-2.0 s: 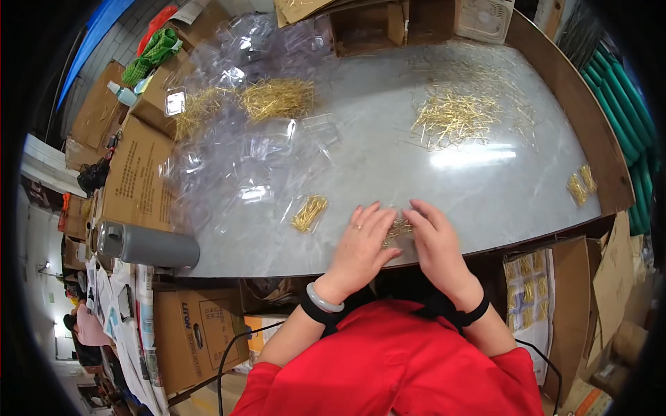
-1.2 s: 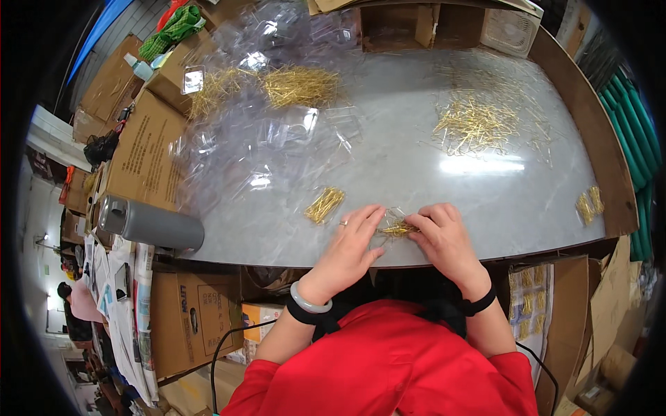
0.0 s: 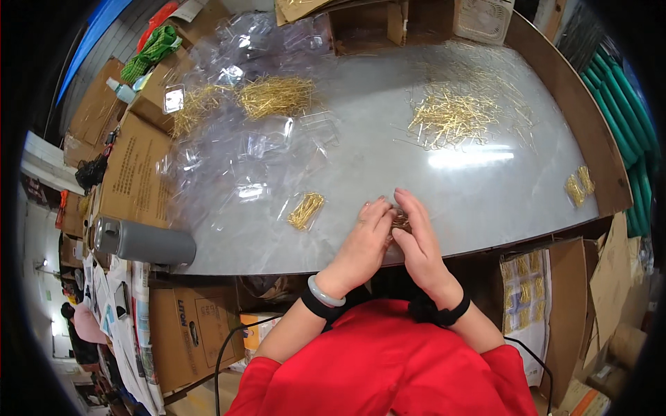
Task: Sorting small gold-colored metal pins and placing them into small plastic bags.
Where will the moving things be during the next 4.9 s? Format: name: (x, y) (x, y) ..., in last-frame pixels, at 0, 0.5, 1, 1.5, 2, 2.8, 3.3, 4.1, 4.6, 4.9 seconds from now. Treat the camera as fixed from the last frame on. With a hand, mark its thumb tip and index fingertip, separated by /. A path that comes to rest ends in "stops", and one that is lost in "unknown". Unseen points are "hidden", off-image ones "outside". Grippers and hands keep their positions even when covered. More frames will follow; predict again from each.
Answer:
small bunch of gold pins: (400, 222) (393, 223) (391, 223) (393, 225) (395, 226) (391, 226) (376, 228) (383, 230) stops
left hand: (391, 239)/(396, 210) (388, 239)/(390, 213) (385, 235)/(385, 215) (387, 236)/(387, 214) (388, 234)/(388, 217) (385, 236)/(388, 216) (364, 252)/(351, 226) (381, 239)/(376, 208) (291, 227)/(295, 233) (294, 220)/(297, 227)
right hand: (398, 230)/(396, 196) (410, 246)/(412, 196) (412, 233)/(408, 195) (422, 220)/(409, 205) (415, 235)/(417, 227) (399, 235)/(395, 214) (396, 236)/(387, 217) (403, 237)/(388, 218) (397, 243)/(391, 219) (397, 244)/(390, 218)

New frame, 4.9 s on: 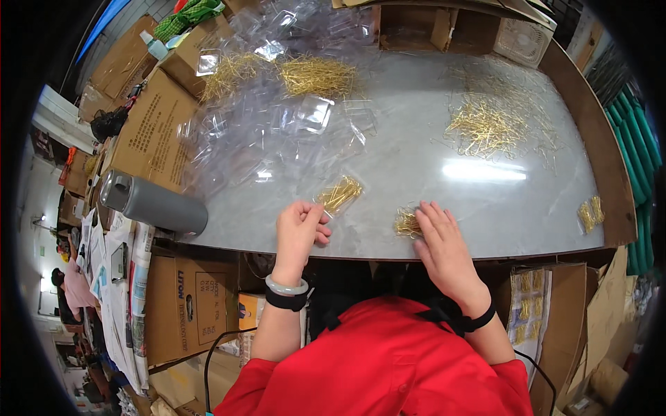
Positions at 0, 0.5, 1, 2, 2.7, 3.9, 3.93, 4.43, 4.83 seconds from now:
small bunch of gold pins: (409, 223) (403, 228) (382, 279) hidden hidden hidden hidden hidden hidden
clear plastic tray of gold pins: (339, 194) (379, 296) (380, 285) (395, 232) (415, 232) stops
left hand: (320, 202)/(321, 210) (355, 294)/(356, 298) (371, 279)/(372, 282) (384, 238)/(373, 205) (407, 257)/(403, 212) (411, 248)/(404, 210) (411, 248)/(404, 210) (412, 249)/(405, 212) (403, 242)/(404, 211)
right hand: (420, 241)/(419, 214) (426, 240)/(413, 217) (403, 291)/(388, 272) (411, 241)/(403, 211) (424, 249)/(437, 211) (424, 243)/(419, 226) (427, 243)/(424, 224) (422, 232)/(429, 200) (421, 244)/(428, 212)

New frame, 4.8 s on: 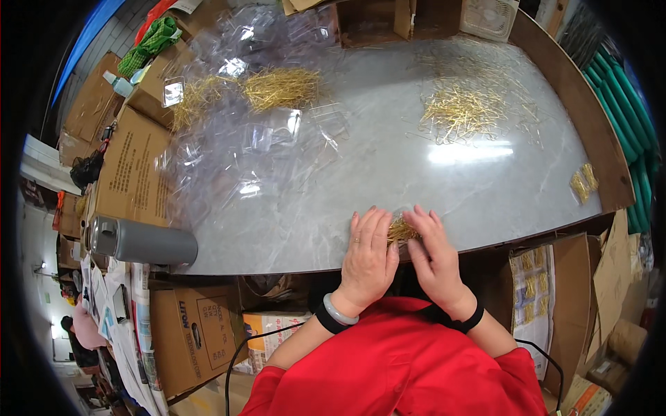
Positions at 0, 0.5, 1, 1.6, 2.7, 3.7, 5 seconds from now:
left hand: (392, 244)/(388, 212) (392, 244)/(388, 216) (383, 240)/(363, 207) (406, 253)/(382, 208) (378, 245)/(366, 206) (407, 242)/(395, 208) (398, 251)/(382, 201)
right hand: (410, 243)/(412, 211) (406, 247)/(403, 207) (429, 226)/(430, 215) (407, 233)/(398, 205) (394, 244)/(404, 204) (423, 212)/(420, 198) (392, 247)/(400, 207)

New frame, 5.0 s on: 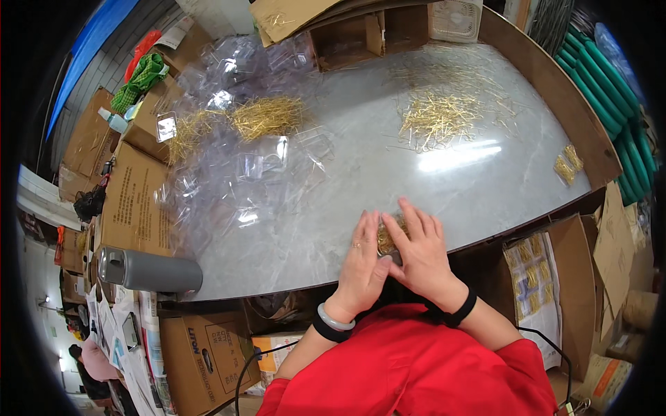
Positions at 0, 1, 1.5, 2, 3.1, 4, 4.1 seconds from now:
clear plastic tray of gold pins: (390, 238) (426, 217) (550, 187) hidden (549, 172) stops
loose pile of gold pins: (438, 118) (438, 118) (438, 118) (438, 118) (381, 130) (391, 133) (389, 132)
left hand: (391, 258)/(371, 213) (379, 254)/(361, 220) (382, 253)/(366, 222) (381, 254)/(368, 225) (378, 198)/(370, 168) (373, 191)/(369, 172) (373, 192)/(369, 173)
right hand: (386, 256)/(389, 217) (415, 234)/(422, 201) (535, 192)/(553, 175) (521, 170)/(537, 150) (407, 141)/(396, 134) (414, 129)/(407, 117) (414, 128)/(405, 115)

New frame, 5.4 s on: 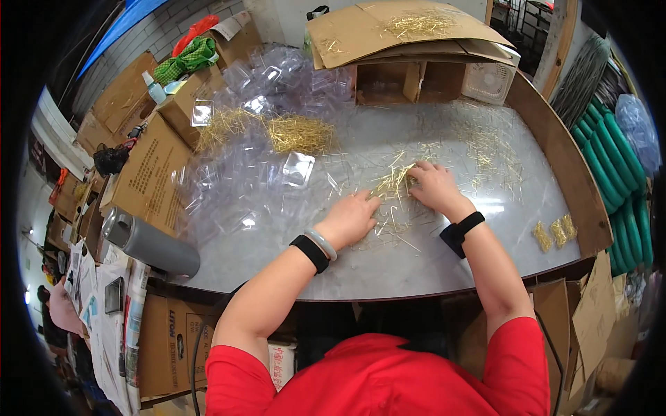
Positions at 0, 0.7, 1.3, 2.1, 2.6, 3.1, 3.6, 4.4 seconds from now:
loose pile of gold pins: (395, 187) (395, 191) (399, 182) (410, 186) stops
small bunch of gold pins: hidden hidden hidden (395, 255) (382, 253) (399, 245) (384, 257) (384, 262)
left hand: (374, 222)/(374, 206) (373, 226)/(370, 211) (370, 224)/(365, 205) (386, 293)/(386, 253) (364, 296)/(351, 258) (387, 291)/(368, 247) (383, 284)/(375, 246) (377, 281)/(376, 254)
right hand: (410, 199)/(402, 179) (414, 196)/(398, 187) (407, 200)/(398, 180) (407, 277)/(411, 245) (384, 273)/(383, 250) (448, 262)/(440, 244) (402, 271)/(391, 253) (398, 250)/(388, 233)

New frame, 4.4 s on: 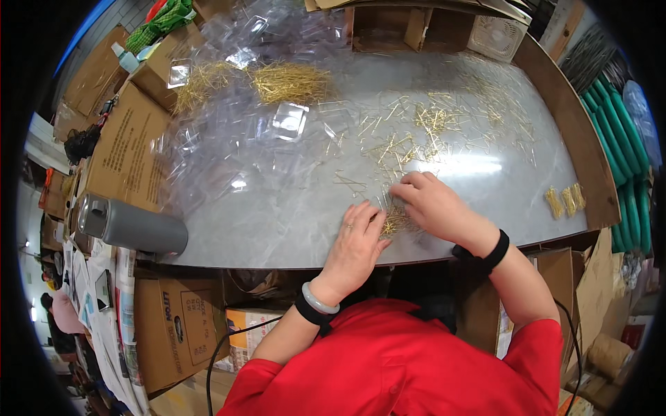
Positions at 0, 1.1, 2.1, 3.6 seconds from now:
small bunch of gold pins: (392, 222) (389, 228) (394, 231) (371, 231)
left hand: (385, 242)/(384, 213) (383, 243)/(377, 207) (387, 248)/(386, 216) (353, 249)/(344, 211)
right hand: (408, 208)/(396, 189) (407, 260)/(406, 221) (413, 239)/(406, 214) (385, 244)/(392, 204)

